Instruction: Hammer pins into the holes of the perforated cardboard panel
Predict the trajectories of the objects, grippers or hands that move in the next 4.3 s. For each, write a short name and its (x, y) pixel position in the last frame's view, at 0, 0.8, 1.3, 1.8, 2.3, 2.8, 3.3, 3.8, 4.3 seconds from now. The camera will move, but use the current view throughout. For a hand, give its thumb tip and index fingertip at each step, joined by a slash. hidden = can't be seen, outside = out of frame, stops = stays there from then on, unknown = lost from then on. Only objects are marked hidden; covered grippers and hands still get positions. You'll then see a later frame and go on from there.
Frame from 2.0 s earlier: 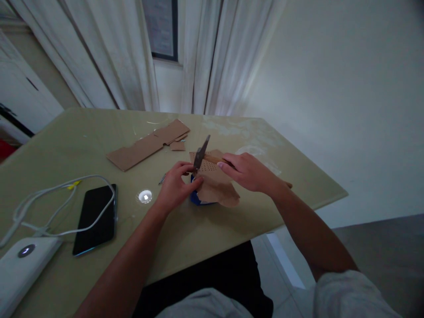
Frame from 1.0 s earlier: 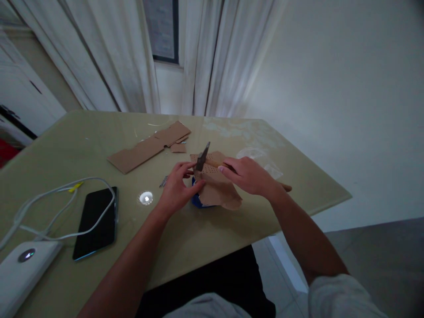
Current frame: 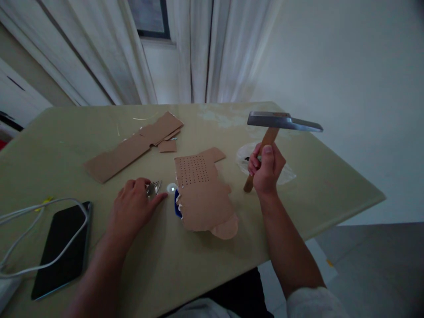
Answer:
small metal pin: hidden (169, 187) (165, 183) (162, 178) (181, 186) stops
left hand: (162, 191)/(150, 185) (165, 190)/(163, 194) (161, 186)/(161, 189) (157, 182)/(161, 178) (179, 184)/(177, 183) (181, 186)/(181, 183) (181, 186)/(183, 183) (179, 184)/(179, 184) (180, 185)/(180, 187)

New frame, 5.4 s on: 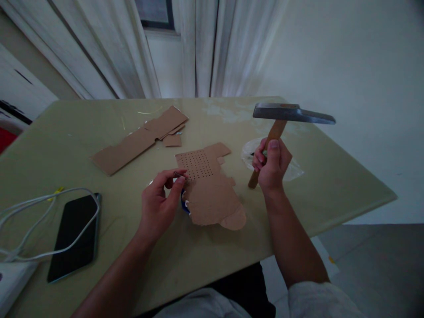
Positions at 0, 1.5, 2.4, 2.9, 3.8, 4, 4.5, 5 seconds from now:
hammer with wooden handle: (277, 129) (275, 129) (270, 130) (221, 155) (212, 153) (210, 157) (215, 151) (211, 162)
small metal pin: (186, 178) (191, 177) (192, 178) stops
left hand: (182, 178)/(184, 173) (187, 179)/(188, 176) (188, 179)/(190, 177) (190, 179)/(192, 175) stops
right hand: (274, 138)/(262, 151) (272, 138)/(260, 151) (267, 138)/(258, 152) (223, 163)/(236, 172) (218, 163)/(231, 166) (219, 166)/(232, 168) (219, 161)/(234, 168) (218, 168)/(233, 171)

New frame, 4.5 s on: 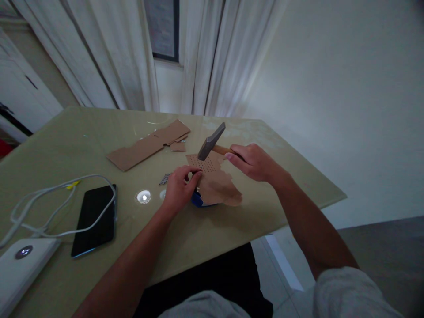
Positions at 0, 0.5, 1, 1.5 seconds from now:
hammer with wooden handle: (221, 150) (216, 159) (218, 153) (216, 158)

